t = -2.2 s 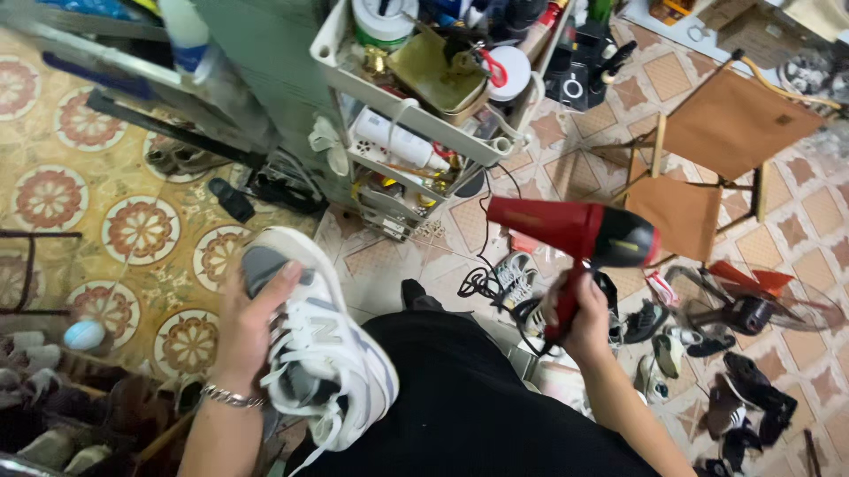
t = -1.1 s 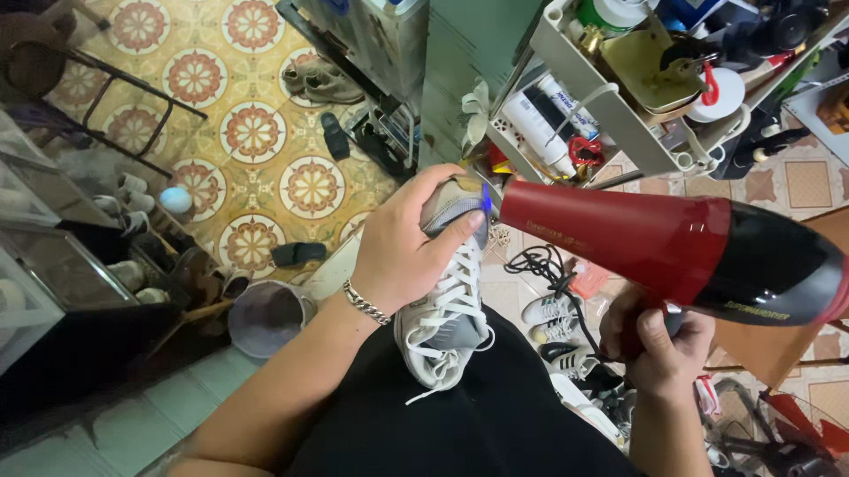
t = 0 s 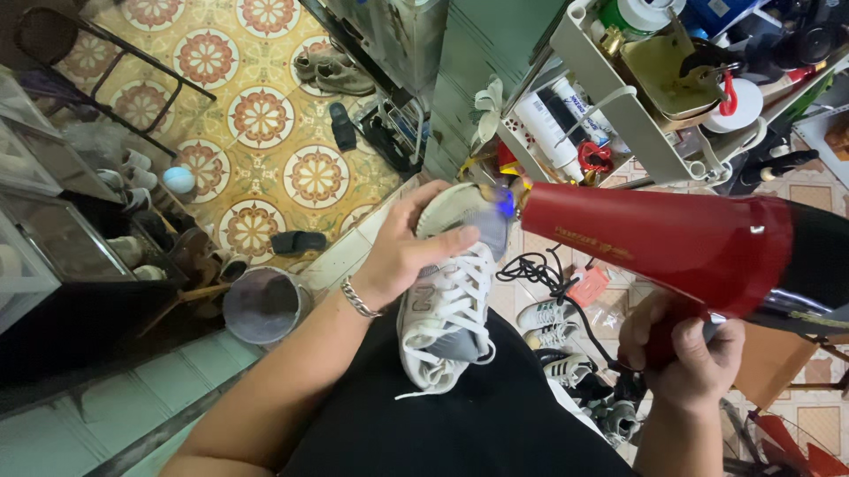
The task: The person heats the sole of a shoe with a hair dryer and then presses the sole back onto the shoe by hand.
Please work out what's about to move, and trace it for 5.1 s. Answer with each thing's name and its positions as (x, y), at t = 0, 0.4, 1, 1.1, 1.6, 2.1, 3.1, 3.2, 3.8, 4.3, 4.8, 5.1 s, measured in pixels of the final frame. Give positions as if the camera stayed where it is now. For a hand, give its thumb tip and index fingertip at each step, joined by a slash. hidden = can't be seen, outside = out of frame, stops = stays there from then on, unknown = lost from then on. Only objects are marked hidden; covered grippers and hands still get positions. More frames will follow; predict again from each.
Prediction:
white and gray sneaker: (451, 285) (460, 290) (480, 298) (481, 296) (480, 299) (482, 301) (478, 299) (478, 299) (478, 296) (479, 297) (479, 291) (478, 290)
red and black hair dryer: (716, 254) (742, 260) (732, 259) (737, 259) (735, 252) (740, 240) (738, 238) (739, 234) (742, 234) (743, 239) (724, 262) (717, 270)
left hand: (477, 238)/(474, 216) (491, 268)/(493, 194) (517, 264)/(492, 188) (501, 256)/(497, 193) (504, 265)/(493, 188) (505, 270)/(492, 193) (500, 266)/(475, 205) (502, 266)/(477, 204) (501, 264)/(476, 203) (502, 266)/(481, 202) (516, 307)/(490, 209) (515, 304)/(478, 216)
right hand: (686, 322)/(653, 317) (727, 331)/(696, 321) (720, 330)/(710, 292) (724, 329)/(706, 320) (729, 326)/(709, 330) (731, 315)/(711, 327) (725, 314)/(706, 321) (727, 311)/(705, 324) (731, 310)/(705, 324) (733, 321)/(720, 329) (725, 338)/(712, 309) (718, 347)/(705, 338)

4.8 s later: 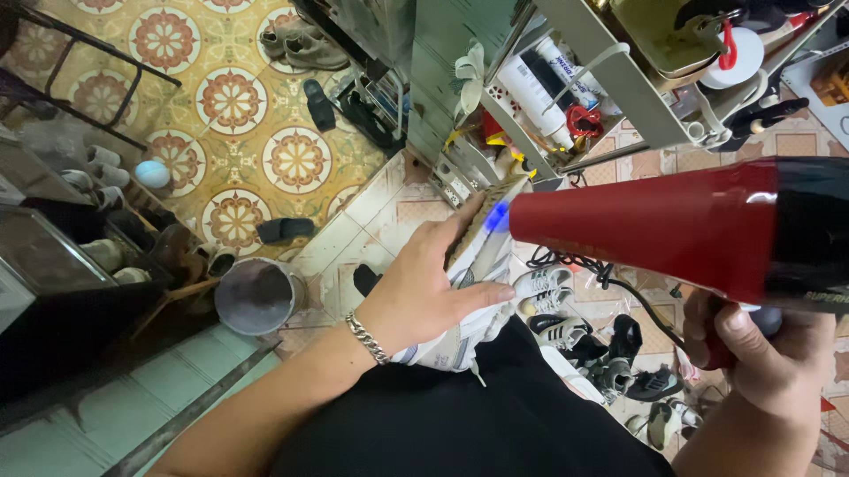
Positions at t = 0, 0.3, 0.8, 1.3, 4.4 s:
white and gray sneaker: (471, 278) (471, 278) (465, 279) (471, 276) (371, 164)
left hand: (511, 293)/(477, 191) (509, 291)/(466, 200) (493, 300)/(466, 225) (459, 285)/(459, 213) (319, 201)/(367, 171)
right hand: (725, 311)/(710, 280) (718, 321)/(703, 311) (716, 321)/(704, 317) (718, 313)/(710, 289) unknown

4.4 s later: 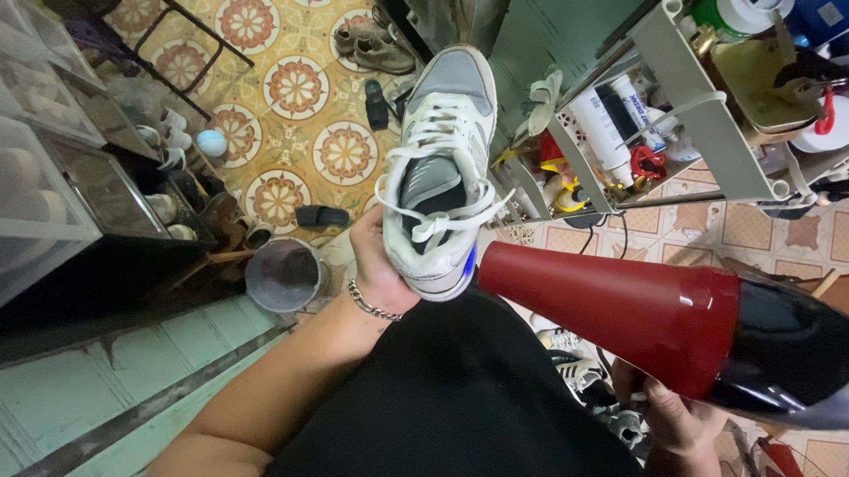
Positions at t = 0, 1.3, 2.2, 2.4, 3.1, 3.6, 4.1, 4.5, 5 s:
white and gray sneaker: (439, 166) (414, 146) (415, 144) (409, 141) (393, 133) (397, 136) (452, 172) (454, 204) (462, 231)
red and black hair dryer: hidden (693, 322) (694, 321) (687, 333) (685, 331) (689, 339) (706, 353) (757, 330) (768, 328)
left hand: (384, 192)/(433, 172) (399, 216)/(393, 142) (394, 205)/(402, 149) (383, 193)/(407, 149) (387, 188)/(376, 134) (391, 187)/(384, 138) (389, 194)/(448, 164) (371, 206)/(445, 187) (388, 257)/(448, 196)

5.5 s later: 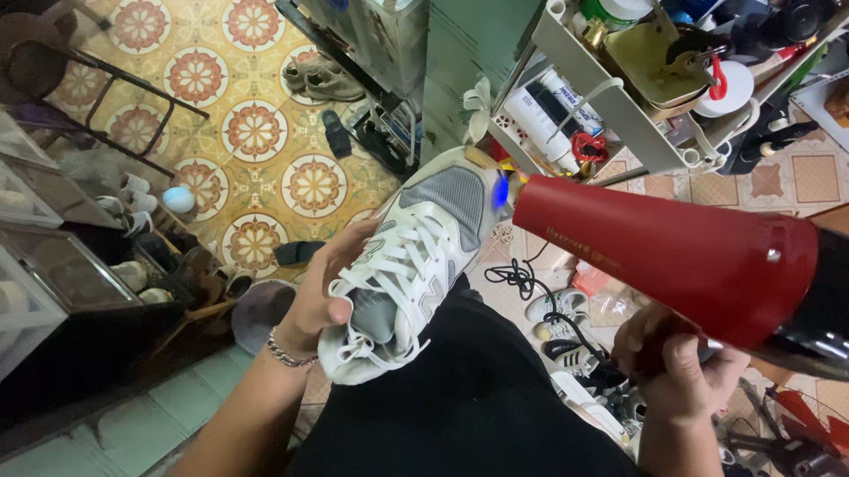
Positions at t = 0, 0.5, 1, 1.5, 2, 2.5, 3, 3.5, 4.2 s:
red and black hair dryer: (730, 272) (730, 267) (734, 271) (730, 268) (716, 265) (704, 263) (708, 266) (722, 267) (725, 276)
left hand: (341, 310)/(381, 222) (343, 325)/(389, 223) (374, 340)/(387, 212) (402, 344)/(383, 210) (414, 346)/(381, 210) (410, 339)/(373, 206) (361, 321)/(387, 208) (342, 323)/(385, 218) (325, 313)/(390, 227)
right hand: (678, 335)/(661, 318) (683, 331)/(663, 310) (685, 336)/(658, 322) (680, 333)/(659, 319) (671, 324)/(646, 324) (667, 323)/(646, 317) (671, 323)/(645, 324) (676, 327)/(645, 325) (673, 334)/(651, 320)

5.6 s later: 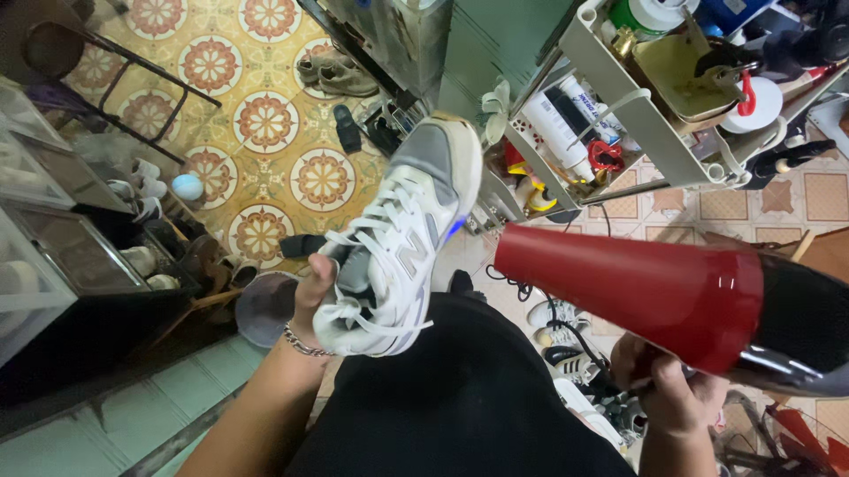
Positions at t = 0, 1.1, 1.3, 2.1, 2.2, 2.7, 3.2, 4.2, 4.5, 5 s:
white and gray sneaker: (401, 238) (391, 170) (390, 169) (383, 197) (405, 203) (421, 202) (398, 217) (412, 227) (412, 229) (425, 229)
red and black hair dryer: (700, 307) (665, 310) (660, 310) (836, 298) (777, 266) (594, 121) (576, 107) (526, 188) (527, 199) (530, 201)
left hand: (322, 264)/(392, 224) (352, 184)/(371, 158) (351, 185)/(364, 164) (339, 211)/(370, 187) (358, 218)/(387, 192) (370, 209)/(404, 186) (363, 238)/(373, 251) (370, 243)/(389, 221) (369, 240)/(391, 218) (381, 230)/(407, 213)

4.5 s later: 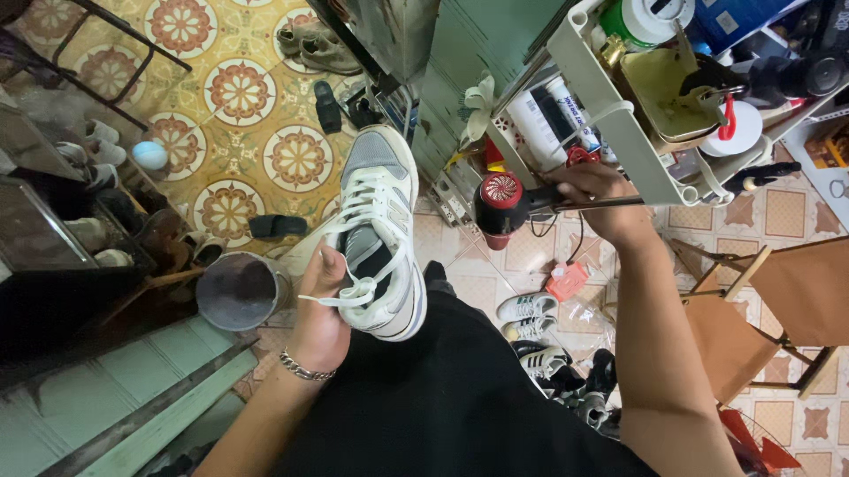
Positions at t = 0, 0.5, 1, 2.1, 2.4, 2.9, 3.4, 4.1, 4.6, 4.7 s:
white and gray sneaker: (378, 231) (391, 231) (410, 232) (396, 225) (406, 222) (381, 234) (397, 225) (432, 225) (447, 215) (445, 216)
red and black hair dryer: (501, 203) (504, 205) (505, 208) (564, 184) (565, 144) (551, 130) stops
left hand: (330, 240)/(357, 216) (343, 231)/(374, 213) (353, 228)/(394, 217) (349, 230)/(378, 211) (355, 228)/(384, 212) (330, 237)/(359, 218) (336, 226)/(374, 222) (351, 243)/(356, 236) (458, 327)/(429, 286) (455, 327)/(428, 293)
right hand: (556, 184)/(552, 176) (587, 194)/(586, 162) (593, 220)/(635, 211) (525, 188)/(549, 202) (530, 136)/(579, 143) (521, 125)/(575, 124) (524, 149)/(589, 148) (464, 256)/(455, 224) (460, 279)/(477, 226) (460, 281)/(482, 229)

